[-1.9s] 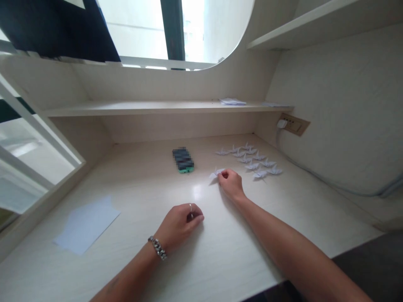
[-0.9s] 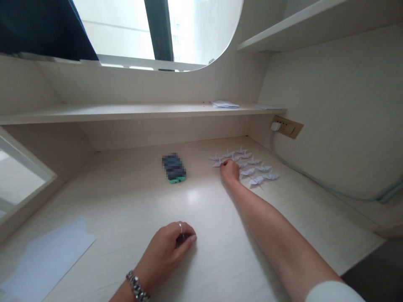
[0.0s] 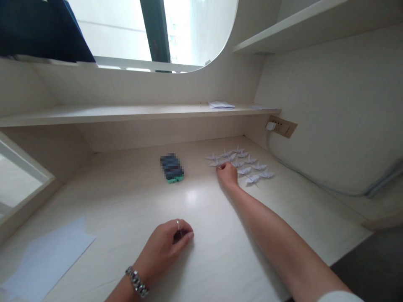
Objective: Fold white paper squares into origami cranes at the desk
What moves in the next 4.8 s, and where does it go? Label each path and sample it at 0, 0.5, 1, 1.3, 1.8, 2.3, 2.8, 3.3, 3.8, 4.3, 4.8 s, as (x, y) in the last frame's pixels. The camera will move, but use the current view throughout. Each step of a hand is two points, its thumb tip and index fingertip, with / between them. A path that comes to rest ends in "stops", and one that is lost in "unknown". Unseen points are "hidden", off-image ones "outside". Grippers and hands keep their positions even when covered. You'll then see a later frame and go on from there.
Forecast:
white paper square: (48, 258) (48, 258) (48, 258) (48, 258) (44, 281) (45, 279) (82, 267) (186, 233) (192, 238) (195, 236) (197, 239)
left hand: (191, 234)/(193, 238) (179, 225)/(177, 231) (77, 271)/(80, 264) (46, 274)/(25, 274) (50, 275)/(33, 272) (49, 279)/(30, 267) (92, 255)/(80, 264) (168, 232)/(163, 247) (176, 241)/(169, 235) (171, 255)/(183, 237) (178, 258)/(191, 249)
right hand: (220, 168)/(220, 168) (194, 218)/(195, 220) (195, 234)/(195, 236) (195, 235)/(195, 236) (195, 235)/(194, 236) (195, 235)/(194, 237) (191, 235)/(191, 237) (197, 217)/(204, 223) (200, 215)/(206, 223) (203, 214)/(209, 222) (204, 217)/(210, 223)

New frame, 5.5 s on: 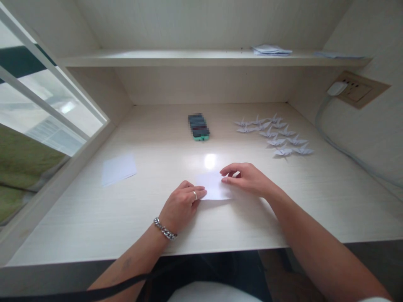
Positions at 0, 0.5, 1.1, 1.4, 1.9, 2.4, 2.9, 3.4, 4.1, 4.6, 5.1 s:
left hand: (199, 196)/(210, 196) (199, 198)/(209, 195) (202, 199)/(209, 197) (203, 187)/(204, 189) (200, 179)/(196, 175) (200, 180)/(195, 178) (200, 178)/(194, 179) stops
right hand: (224, 180)/(221, 177) (230, 207)/(223, 183) (231, 201)/(223, 191) (225, 184)/(223, 187) (222, 180)/(227, 175) (223, 179)/(229, 181) stops

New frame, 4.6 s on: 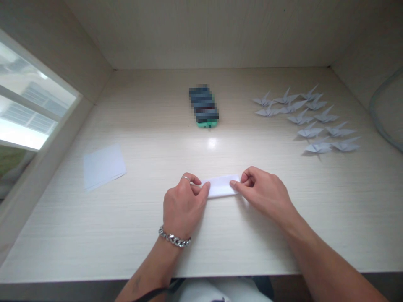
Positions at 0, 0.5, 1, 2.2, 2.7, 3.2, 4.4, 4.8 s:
left hand: (206, 184)/(199, 187) (206, 183)/(199, 187) (206, 183)/(200, 187) (211, 183)/(205, 185) (210, 184)/(205, 186) (210, 185)/(205, 186) (212, 219)/(219, 199) (214, 219)/(222, 200)
right hand: (235, 182)/(244, 185) (236, 181)/(243, 185) (236, 182)/(243, 185) (235, 180)/(243, 185) (236, 181)/(243, 181) (222, 206)/(214, 189) (225, 213)/(226, 188) (231, 216)/(227, 193)

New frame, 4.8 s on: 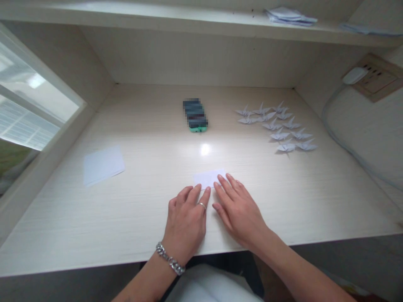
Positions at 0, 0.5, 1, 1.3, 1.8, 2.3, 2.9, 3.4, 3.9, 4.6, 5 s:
white paper square: (208, 180) (209, 181) (213, 182) (210, 177) (208, 164) (211, 182) (212, 186) (212, 188) (220, 186) (218, 183) (215, 177)
left hand: (203, 207)/(211, 190) (190, 202)/(192, 190) (206, 193)/(205, 198) (204, 167)/(204, 154) (204, 158)/(202, 158) (208, 166)/(207, 171) (210, 168)/(203, 176) (210, 169)/(202, 177) (210, 169)/(210, 166) (210, 170)/(208, 178) (208, 168)/(206, 173)
right hand: (218, 202)/(215, 184) (212, 209)/(211, 188) (217, 194)/(214, 195) (225, 179)/(218, 181) (208, 159)/(210, 164) (208, 163)/(210, 165) (208, 165)/(210, 170) (208, 166)/(209, 171) (208, 165)/(202, 159) (215, 173)/(214, 178) (214, 172)/(216, 176)

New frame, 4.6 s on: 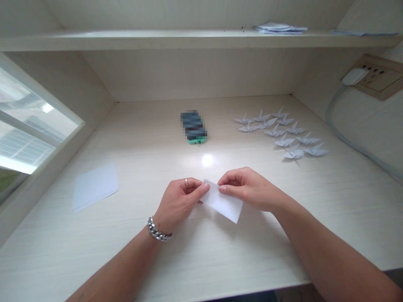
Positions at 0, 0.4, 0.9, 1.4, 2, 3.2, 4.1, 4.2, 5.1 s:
white paper square: (222, 201) (217, 194) (218, 200) (218, 201) (218, 200) (219, 201) stops
left hand: (211, 186)/(210, 196) (209, 184)/(207, 190) (208, 185)/(206, 192) (210, 186)/(206, 194) (210, 186)/(206, 196) (211, 184)/(209, 195) (209, 182)/(204, 186) stops
right hand: (218, 190)/(217, 195) (217, 189)/(219, 192) (215, 189)/(217, 198) (215, 191)/(217, 201) (213, 190)/(214, 197) (210, 185)/(219, 199) stops

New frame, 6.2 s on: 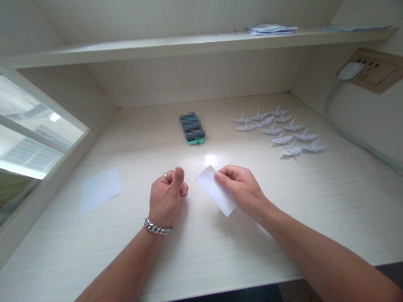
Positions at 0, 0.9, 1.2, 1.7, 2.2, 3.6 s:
white paper square: (217, 190) (214, 192) (215, 193) (213, 191) (213, 205) (203, 180)
left hand: (184, 168)/(182, 192) (197, 174)/(191, 200) (203, 177)/(197, 197) (179, 167)/(191, 192) (207, 181)/(204, 188) (195, 175)/(190, 180)
right hand: (215, 174)/(215, 184) (212, 175)/(213, 185) (211, 176)/(212, 187) (212, 175)/(213, 184) (207, 184)/(213, 197) (214, 177)/(213, 178)

